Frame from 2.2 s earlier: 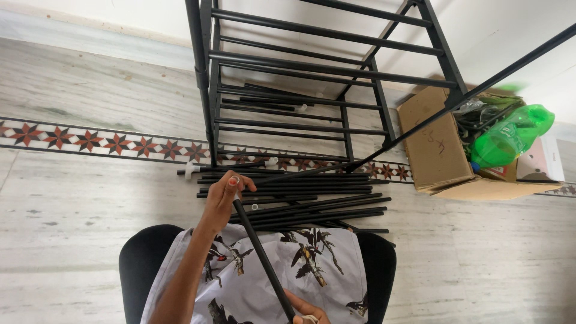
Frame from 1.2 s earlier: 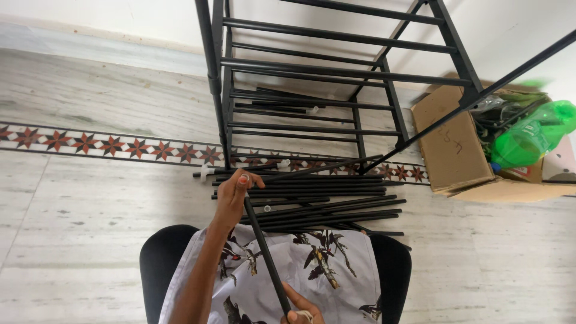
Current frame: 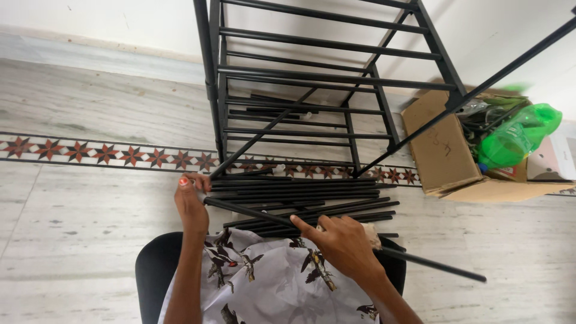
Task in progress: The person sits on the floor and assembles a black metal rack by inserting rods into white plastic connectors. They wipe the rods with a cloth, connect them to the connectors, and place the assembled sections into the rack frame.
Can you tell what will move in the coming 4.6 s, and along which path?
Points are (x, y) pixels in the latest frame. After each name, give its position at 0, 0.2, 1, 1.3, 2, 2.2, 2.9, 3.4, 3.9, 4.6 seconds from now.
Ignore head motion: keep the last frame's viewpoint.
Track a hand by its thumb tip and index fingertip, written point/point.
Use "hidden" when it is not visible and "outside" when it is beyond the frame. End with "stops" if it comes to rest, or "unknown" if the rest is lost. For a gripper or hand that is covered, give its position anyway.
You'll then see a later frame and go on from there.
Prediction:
three black rods joined by a white corner connector: (203, 196) (212, 204) (223, 210) (221, 210) (217, 205) (217, 207) (218, 204) (232, 227) (238, 229) (231, 219)
small beige cloth: (370, 236) (384, 261) (384, 290) (379, 277) (354, 269) (347, 266) hidden hidden hidden (398, 296)
left hand: (178, 181)/(200, 187) (190, 190)/(213, 193) (199, 196)/(219, 201) (197, 193)/(218, 199) (187, 182)/(223, 189) (202, 190)/(230, 187) (205, 190)/(226, 204) (238, 215)/(239, 219) (254, 228)/(252, 214) (240, 214)/(238, 194)
right hand: (305, 237)/(293, 216) (318, 256)/(303, 235) (319, 277)/(306, 254) (316, 272)/(303, 249) (296, 263)/(289, 238) (290, 267)/(283, 244) (295, 269)/(286, 242) (291, 323)/(287, 281) (302, 322)/(294, 291) (331, 295)/(324, 270)

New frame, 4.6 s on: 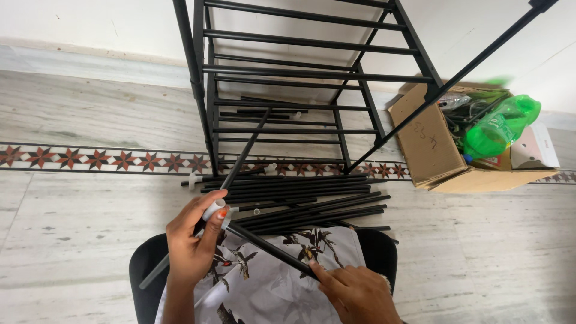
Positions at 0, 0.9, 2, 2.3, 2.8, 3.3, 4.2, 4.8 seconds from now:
three black rods joined by a white corner connector: (219, 215) (283, 225) (257, 212) (263, 208) (271, 208) (272, 208) (268, 208) (245, 210)
small beige cloth: (385, 283) hidden (311, 274) (303, 249) (289, 208) (288, 207) (284, 207) (332, 187)
left hand: (226, 209)/(223, 189) (294, 224)/(293, 212) (257, 222)/(259, 200) (253, 208)/(257, 208) (254, 209)/(259, 212) (256, 209)/(259, 206) (264, 208)/(264, 198) (252, 214)/(244, 215)
right hand: (321, 285)/(313, 261) (362, 311)/(358, 284) (297, 278)/(300, 265) (267, 202)/(263, 190) (269, 203)/(266, 193) (270, 200)/(268, 192) (266, 201)/(265, 192) (319, 183)/(319, 177)

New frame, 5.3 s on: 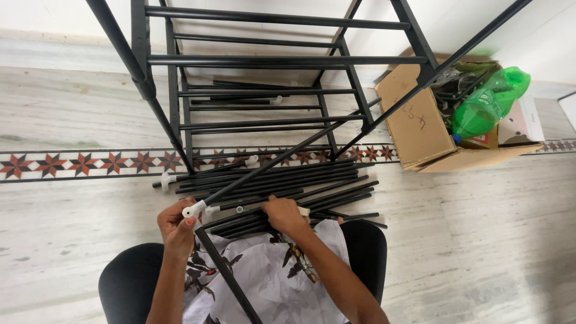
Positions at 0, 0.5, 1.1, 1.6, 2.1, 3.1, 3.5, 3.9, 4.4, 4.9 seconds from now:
three black rods joined by a white corner connector: (193, 212) (182, 213) (154, 210) (153, 214) (120, 226) (166, 220) (168, 218) (168, 218) (168, 218) (159, 215)
short black rod with a white connector: (228, 167) (228, 167) (228, 167) (225, 171) (221, 177) (271, 184) (279, 194) (265, 226) (264, 228) (304, 200)
small beige cloth: (303, 212) (301, 214) (299, 205) (290, 180) (259, 172) (309, 190) (311, 188) (300, 213) (301, 212) (329, 186)
left hand: (191, 222)/(200, 214) (177, 221)/(187, 217) (151, 215)/(161, 216) (150, 220)/(161, 217) (118, 229)/(127, 234) (179, 215)/(173, 221) (255, 209)/(251, 195) (282, 219)/(277, 207) (283, 222)/(270, 200) (283, 321)/(280, 320)
right hand: (271, 214)/(265, 209) (269, 222)/(265, 214) (262, 197)/(262, 194) (256, 168)/(252, 159) (250, 174)/(250, 162) (298, 172)/(299, 167) (315, 161)/(311, 159) (299, 193)/(296, 180) (301, 189)/(294, 180) (345, 154)/(341, 146)

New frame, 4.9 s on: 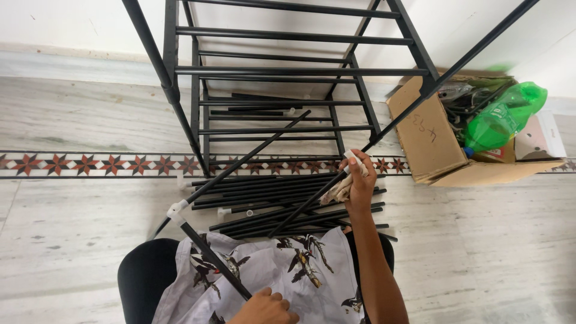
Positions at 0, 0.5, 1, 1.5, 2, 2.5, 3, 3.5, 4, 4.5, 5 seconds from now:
three black rods joined by a white corner connector: (176, 212) (160, 174) (164, 174) (174, 200) (179, 198) (183, 204) (177, 187) (164, 176) (90, 149) (230, 216) (241, 183)
short black rod with a white connector: (311, 200) (312, 204) (309, 226) (316, 210) (316, 209) (307, 223) (298, 225) (292, 225) (289, 221) (287, 247) (299, 216)
small beige cloth: (337, 190) (336, 192) (330, 201) (329, 210) (325, 208) (306, 214) (297, 214) (288, 209) (282, 211) (288, 245) (307, 206)
left hand: (288, 322)/(285, 322) (273, 318)/(267, 300) outside outside (187, 288)/(194, 242) (61, 105)/(97, 102) (184, 186)/(162, 179) (168, 167)/(170, 169) (93, 130)/(102, 136) (239, 202)/(241, 212) (253, 177)/(248, 180)
right hand: (353, 160)/(350, 152) (349, 159)/(344, 151) (342, 168)/(329, 161) (325, 192)/(322, 169) (316, 189)/(313, 165) (289, 199)/(294, 166) (282, 198)/(280, 174) (270, 204)/(270, 180) (267, 211)/(265, 185) (268, 247)/(266, 213) (288, 200)/(295, 173)

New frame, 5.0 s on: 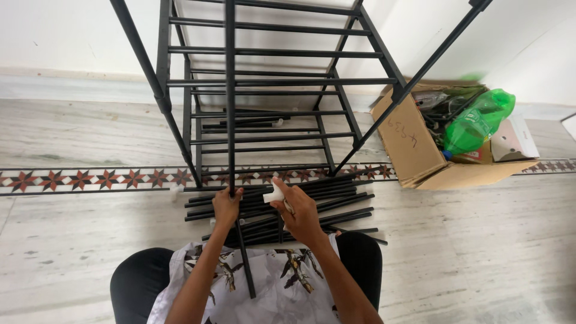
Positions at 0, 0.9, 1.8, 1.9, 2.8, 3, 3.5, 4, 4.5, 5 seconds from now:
three black rods joined by a white corner connector: (232, 194) (233, 175) (194, 258) (191, 241) (234, 233) (229, 271) (233, 257) (243, 249) (237, 161) (267, 155)
short black rod with a white connector: (280, 217) (286, 216) (277, 213) (274, 217) (267, 217) (269, 217) (270, 214) (272, 214) (290, 197) (275, 205)
small beige cloth: (288, 208) (300, 213) (282, 213) (278, 217) (270, 218) (272, 218) (274, 214) (273, 213) (293, 196) (280, 207)
left hand: (243, 188)/(238, 191) (265, 141)/(267, 116) (153, 181)/(201, 167) (184, 145)/(221, 143) (148, 135)/(180, 131) (66, 143)/(110, 130) (241, 194)/(248, 173) (242, 241)/(244, 233) (238, 172)/(245, 167) (199, 208)/(196, 195)
right hand: (271, 203)/(276, 178) (287, 197)/(290, 179) (263, 211)/(263, 191) (259, 213)/(259, 194) (255, 218)/(251, 199) (256, 217)/(253, 198) (260, 214)/(257, 195) (260, 212)/(257, 191) (281, 192)/(285, 172) (266, 205)/(266, 187)

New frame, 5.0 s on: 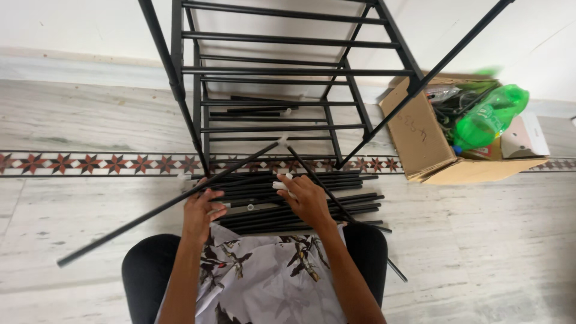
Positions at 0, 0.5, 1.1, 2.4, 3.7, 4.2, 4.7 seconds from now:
three black rods joined by a white corner connector: (284, 141) (336, 140) (360, 192) (400, 177) (411, 173) (410, 168) (403, 177)
short black rod with a white connector: (288, 193) (279, 202) (261, 215) (203, 195) (208, 197) stops
small beige cloth: (292, 195) (291, 204) (270, 202) hidden hidden hidden hidden
left hand: (209, 192)/(207, 179) (219, 192)/(233, 190) (259, 194)/(273, 199) (186, 173)/(206, 192) (192, 179)/(208, 196) (202, 185)/(208, 205) (202, 182)/(214, 186)
right hand: (279, 192)/(280, 175) (269, 209)/(282, 185) (258, 198)/(261, 194) (317, 178)/(307, 172) (323, 173)/(315, 164) (319, 174)/(321, 166) (316, 179)/(309, 171)

